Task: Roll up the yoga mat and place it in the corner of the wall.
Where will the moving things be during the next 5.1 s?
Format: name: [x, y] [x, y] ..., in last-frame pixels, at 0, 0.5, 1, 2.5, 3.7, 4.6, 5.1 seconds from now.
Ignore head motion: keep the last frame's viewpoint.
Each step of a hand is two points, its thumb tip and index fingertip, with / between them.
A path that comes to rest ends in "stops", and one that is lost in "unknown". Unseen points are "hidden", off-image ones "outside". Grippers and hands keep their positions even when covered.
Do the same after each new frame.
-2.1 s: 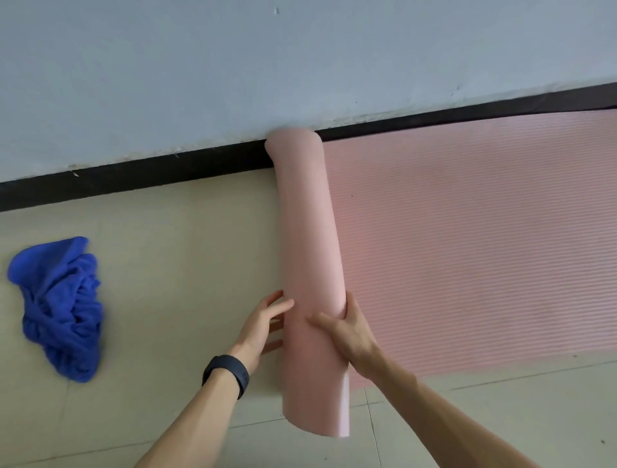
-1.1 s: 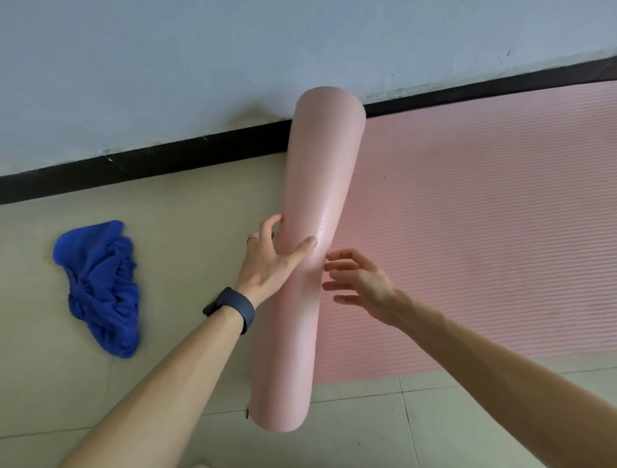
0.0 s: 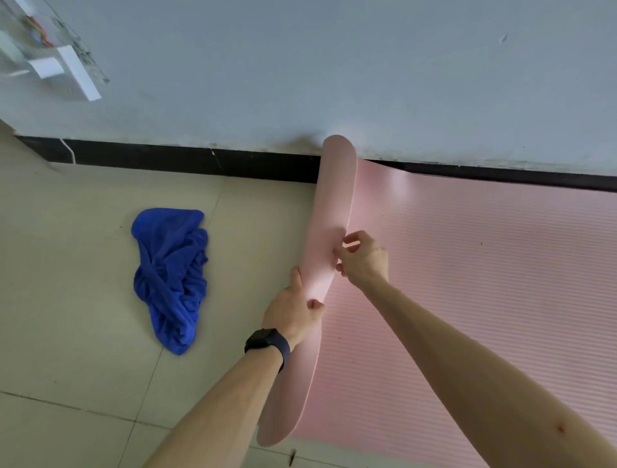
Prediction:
pink yoga mat: [395, 290] [419, 301] [437, 303] [550, 330] outside outside outside
left hand: [311, 298]/[293, 265] [340, 310]/[312, 288] [369, 317]/[335, 306] [454, 352]/[422, 328] [611, 358]/[536, 326] outside/[590, 330] outside
right hand: [339, 243]/[344, 241] [357, 265]/[358, 264] [363, 256]/[383, 257] [477, 326]/[472, 319] [598, 449]/outside outside outside

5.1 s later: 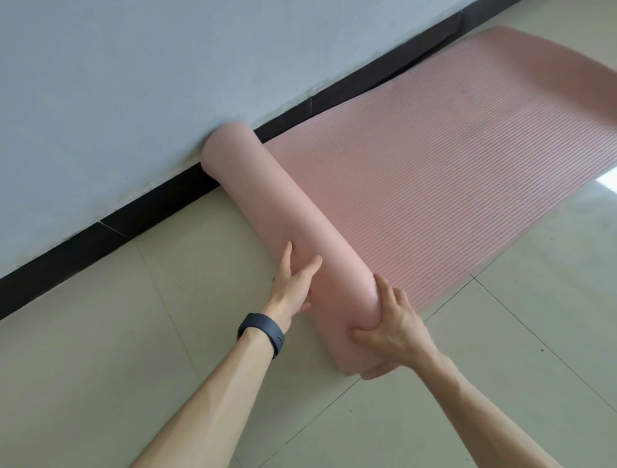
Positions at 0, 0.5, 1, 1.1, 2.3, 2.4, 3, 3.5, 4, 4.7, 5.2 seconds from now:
pink yoga mat: [366, 203] [427, 178] [456, 163] [457, 162] [496, 99] [505, 95] [557, 58] [579, 46] [612, 17] outside outside
left hand: [322, 256]/[292, 240] [361, 248]/[319, 223] [359, 190]/[338, 184] [368, 187]/[337, 179] [468, 143]/[430, 145] [483, 134]/[449, 130] [565, 81]/[522, 75] [581, 73]/[534, 73] outside/[575, 38] outside outside
right hand: [349, 333]/[373, 273] [367, 320]/[391, 267] [443, 268]/[446, 228] [448, 264]/[450, 227] [480, 193]/[512, 155] [499, 192]/[534, 146] [580, 142]/[592, 112] outside outside outside outside

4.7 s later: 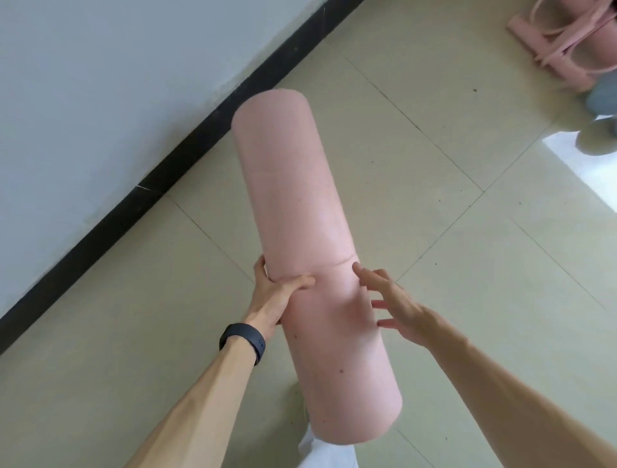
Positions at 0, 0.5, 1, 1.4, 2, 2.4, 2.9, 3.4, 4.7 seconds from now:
pink yoga mat: [314, 265] [593, 23] hidden hidden outside outside outside outside outside

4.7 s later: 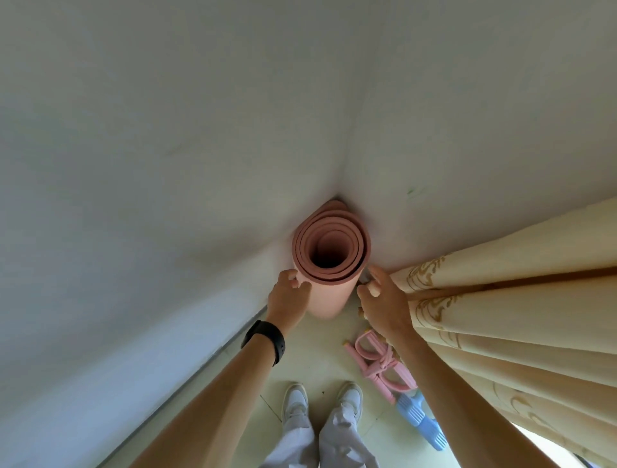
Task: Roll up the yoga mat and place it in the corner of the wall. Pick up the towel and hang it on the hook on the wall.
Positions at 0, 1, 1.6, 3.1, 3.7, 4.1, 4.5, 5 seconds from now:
left hand: [307, 283]/[298, 271] outside unknown
right hand: [364, 284]/[363, 265] outside unknown

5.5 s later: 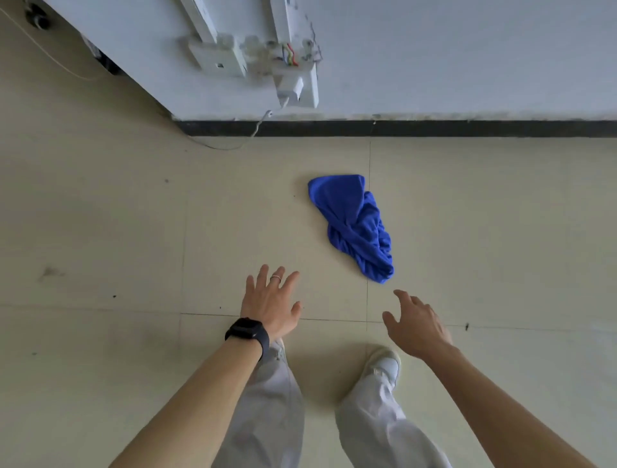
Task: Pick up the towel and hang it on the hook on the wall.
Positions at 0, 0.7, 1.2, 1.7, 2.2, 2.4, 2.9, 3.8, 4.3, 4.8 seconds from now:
blue towel: [355, 224] [353, 222] [602, 350] hidden hidden hidden hidden hidden hidden hidden
left hand: [298, 300]/[295, 270] [297, 284]/[301, 261] [554, 297]/[603, 73] unknown
right hand: [386, 311]/[396, 290] [382, 269]/[379, 269] unknown

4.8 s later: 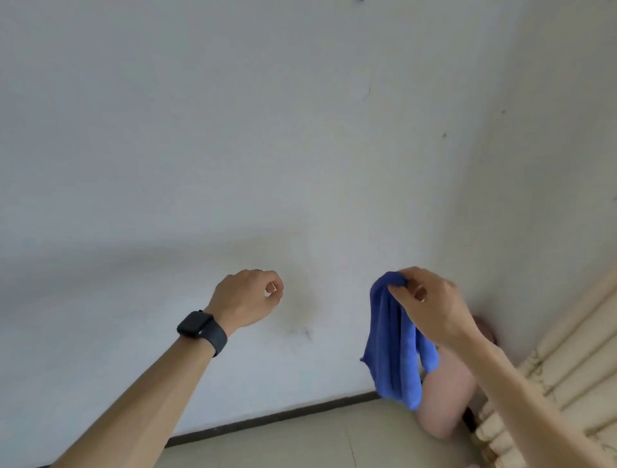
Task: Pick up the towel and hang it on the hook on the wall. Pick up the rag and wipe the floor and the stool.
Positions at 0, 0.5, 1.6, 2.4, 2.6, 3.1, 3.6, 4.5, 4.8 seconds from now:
blue towel: [395, 343] [336, 206] [343, 120] [356, 126] [352, 136] [356, 159] [358, 131] hidden hidden
left hand: [278, 287]/[281, 288] [315, 120]/[315, 124] outside [342, 1]/[345, 5] [352, 15]/[357, 16] [339, 111]/[343, 95] [278, 284]/[276, 268] unknown
right hand: [397, 286]/[389, 285] [355, 116]/[346, 117] outside [382, 4]/[374, 0] [379, 21]/[368, 16] [380, 111]/[372, 100] [339, 271]/[332, 263] unknown

